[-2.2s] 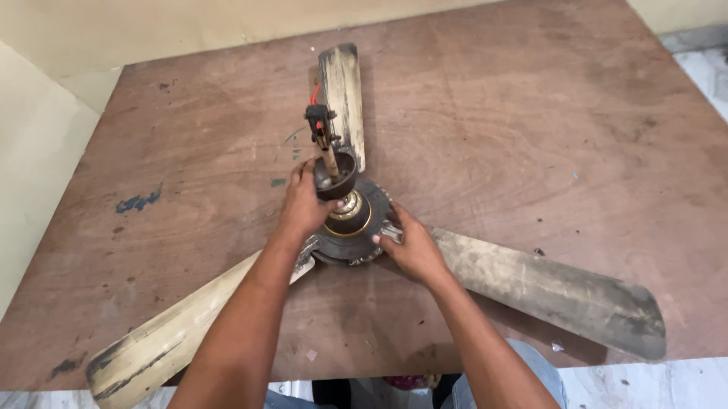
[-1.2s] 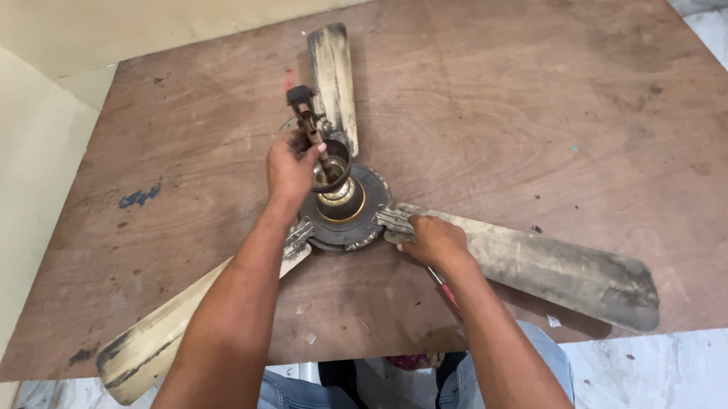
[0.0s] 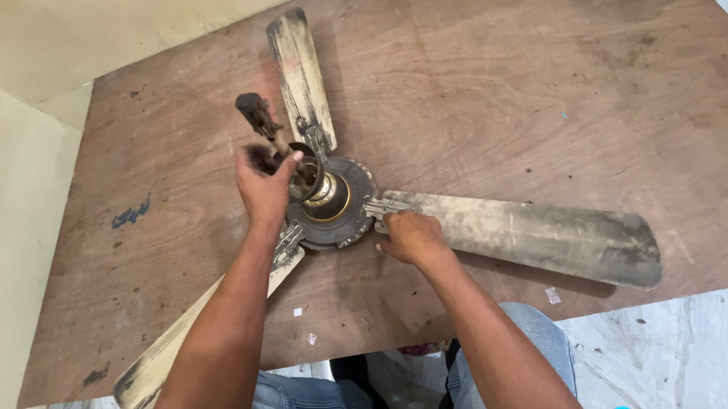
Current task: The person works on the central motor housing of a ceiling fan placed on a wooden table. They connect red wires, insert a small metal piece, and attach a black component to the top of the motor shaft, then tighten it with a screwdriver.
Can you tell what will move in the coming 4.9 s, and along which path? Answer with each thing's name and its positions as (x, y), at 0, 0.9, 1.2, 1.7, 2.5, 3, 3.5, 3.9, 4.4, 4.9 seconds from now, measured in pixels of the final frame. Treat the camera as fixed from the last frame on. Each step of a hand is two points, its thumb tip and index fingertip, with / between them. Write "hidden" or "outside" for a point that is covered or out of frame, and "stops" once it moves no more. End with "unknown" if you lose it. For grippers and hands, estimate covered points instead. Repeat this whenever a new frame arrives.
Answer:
left hand: (296, 158)/(269, 153) (293, 149)/(278, 148) (292, 154)/(273, 135) (294, 145)/(275, 132) (289, 145)/(280, 134) (289, 144)/(270, 129) (291, 150)/(284, 137) (291, 145)/(285, 135) stops
right hand: (379, 248)/(392, 230) (373, 256)/(380, 232) (376, 256)/(382, 234) (376, 258)/(382, 235) (375, 259)/(381, 239) (374, 260)/(381, 240) (373, 260)/(378, 239) (371, 269)/(373, 245) (370, 268)/(379, 247) (372, 267)/(380, 248)

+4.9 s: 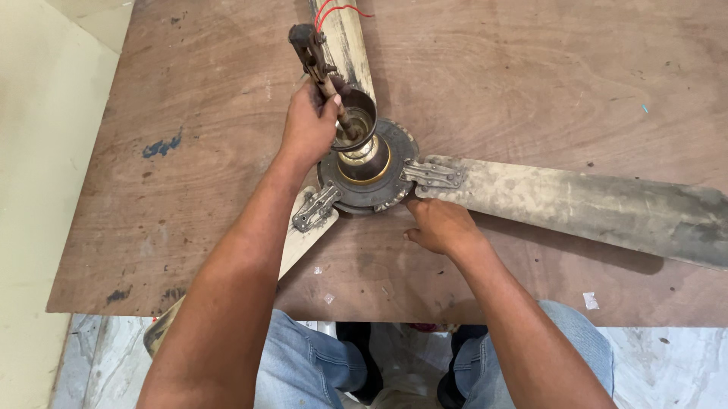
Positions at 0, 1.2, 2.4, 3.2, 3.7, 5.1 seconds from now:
three-blade ceiling fan with downrod: (364, 160) (365, 163) (345, 157) (345, 157) (345, 157) (356, 159)
red-handled screwdriver: hidden hidden (430, 261) (380, 268) (411, 193) (349, 122)
left hand: (340, 97)/(341, 82) (329, 52)/(308, 22) (316, 190)/(307, 183) (351, 226)/(361, 223) (262, 105)/(243, 76) (280, 13)/(282, 22)
right hand: (407, 237)/(417, 219) (410, 238)/(417, 215) (434, 270)/(440, 260) (386, 280)/(389, 283) (410, 226)/(411, 218) (350, 149)/(362, 123)

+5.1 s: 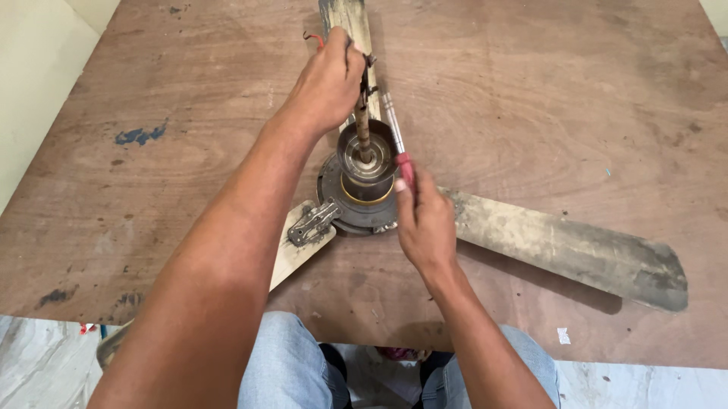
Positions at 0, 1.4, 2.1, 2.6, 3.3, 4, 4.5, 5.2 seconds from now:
red-handled screwdriver: (402, 153) (380, 163) (437, 107) (403, 86) (397, 83) (400, 277) (403, 281) (410, 262)
left hand: (355, 46)/(348, 52) (385, 66)/(371, 81) (360, 108)/(363, 70) (364, 101)/(371, 74) (359, 101)/(365, 69) (353, 86)/(358, 62) (364, 96)/(359, 76) (353, 89)/(358, 79)
right hand: (400, 179)/(411, 157) (336, 181)/(331, 182) (407, 119)/(404, 113) (377, 103)/(375, 98) (374, 97)/(373, 95) (404, 287)/(408, 285) (408, 293)/(415, 281) (408, 155)/(409, 146)

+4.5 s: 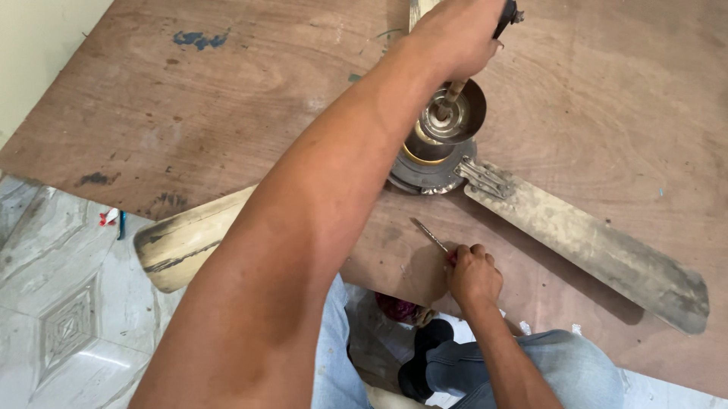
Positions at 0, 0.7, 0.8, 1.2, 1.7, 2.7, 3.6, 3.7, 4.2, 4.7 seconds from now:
three-blade ceiling fan with downrod: (431, 148) (454, 110) (454, 106) (453, 100) (459, 96) (459, 100) stops
red-handled screwdriver: (446, 252) (469, 232) stops
right hand: (448, 265)/(457, 256) (516, 126)/(516, 116) (543, 76)/(545, 59) (521, 49)/(519, 40) (523, 46)/(518, 45) (525, 44)/(515, 45) (532, 41)/(519, 45) stops

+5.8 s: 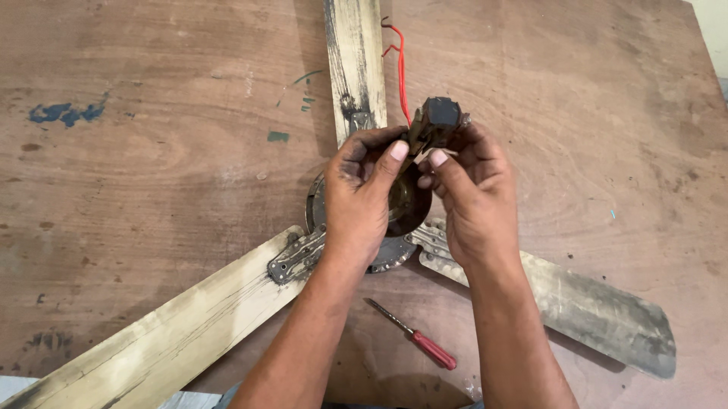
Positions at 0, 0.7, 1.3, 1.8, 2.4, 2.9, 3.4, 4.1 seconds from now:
left hand: (403, 144)/(403, 135) (405, 159)/(397, 105) (413, 156)/(402, 106) (410, 156)/(399, 104) (407, 141)/(405, 113) stops
right hand: (440, 153)/(446, 127) (428, 157)/(433, 138) (439, 154)/(445, 133) (431, 162)/(450, 123) (430, 159)/(440, 130) (427, 159)/(439, 130) (434, 158)/(457, 126) (426, 161)/(449, 121)

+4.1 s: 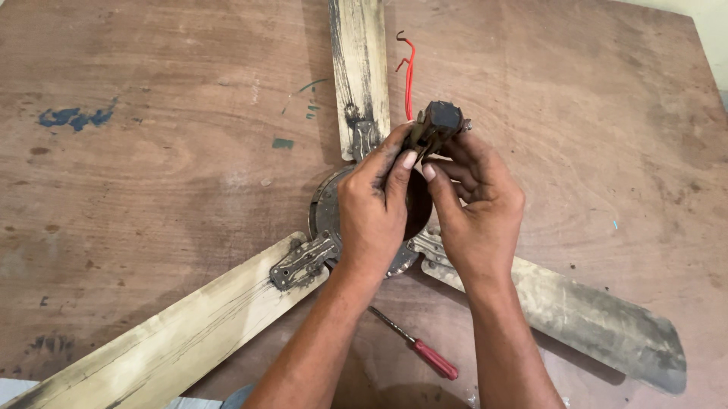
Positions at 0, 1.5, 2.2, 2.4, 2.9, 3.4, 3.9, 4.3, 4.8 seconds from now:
three-blade ceiling fan with downrod: (371, 219) (370, 219) (369, 217) (370, 218) (368, 217) (369, 217) (361, 224) (354, 227) (352, 230)
left hand: (411, 154)/(409, 123) (413, 154)/(409, 124) (413, 155)/(409, 124) (413, 154)/(409, 124) (414, 154)/(409, 123) (413, 151)/(408, 123) (414, 148)/(413, 114) (423, 163)/(400, 101) (417, 158)/(402, 104)
right hand: (430, 171)/(454, 132) (430, 174)/(451, 136) (435, 172)/(460, 134) (431, 171)/(448, 137) (430, 176)/(461, 131) (432, 168)/(449, 138) (465, 144)/(458, 134) (461, 129)/(448, 140) (458, 137)/(448, 134)

